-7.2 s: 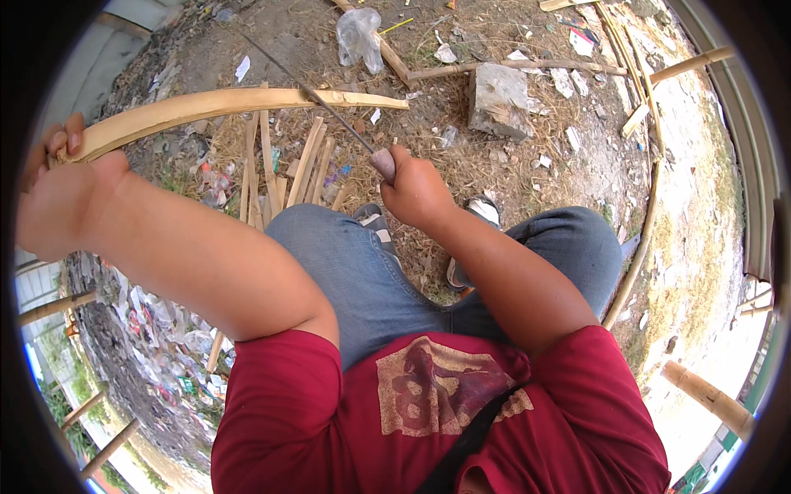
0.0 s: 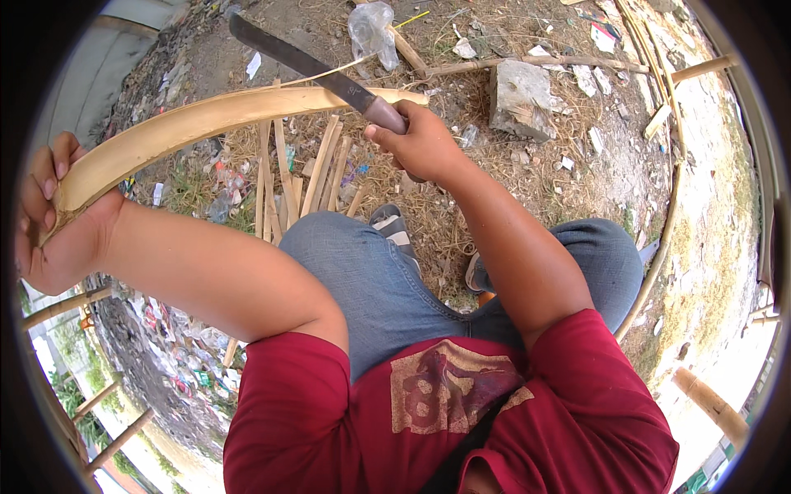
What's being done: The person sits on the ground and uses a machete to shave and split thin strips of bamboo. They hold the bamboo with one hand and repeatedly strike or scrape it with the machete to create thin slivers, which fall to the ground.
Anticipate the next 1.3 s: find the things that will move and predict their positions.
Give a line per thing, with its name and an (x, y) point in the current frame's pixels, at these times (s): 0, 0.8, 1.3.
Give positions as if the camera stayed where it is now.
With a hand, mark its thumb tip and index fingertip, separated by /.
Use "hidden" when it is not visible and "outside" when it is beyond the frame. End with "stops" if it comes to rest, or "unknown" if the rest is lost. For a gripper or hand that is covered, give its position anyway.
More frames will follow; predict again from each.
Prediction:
machete with brown handle: (331, 80) (253, 120) (360, 41)
right hand: (371, 136)/(386, 121) (306, 188)/(330, 178) (370, 108)/(380, 108)

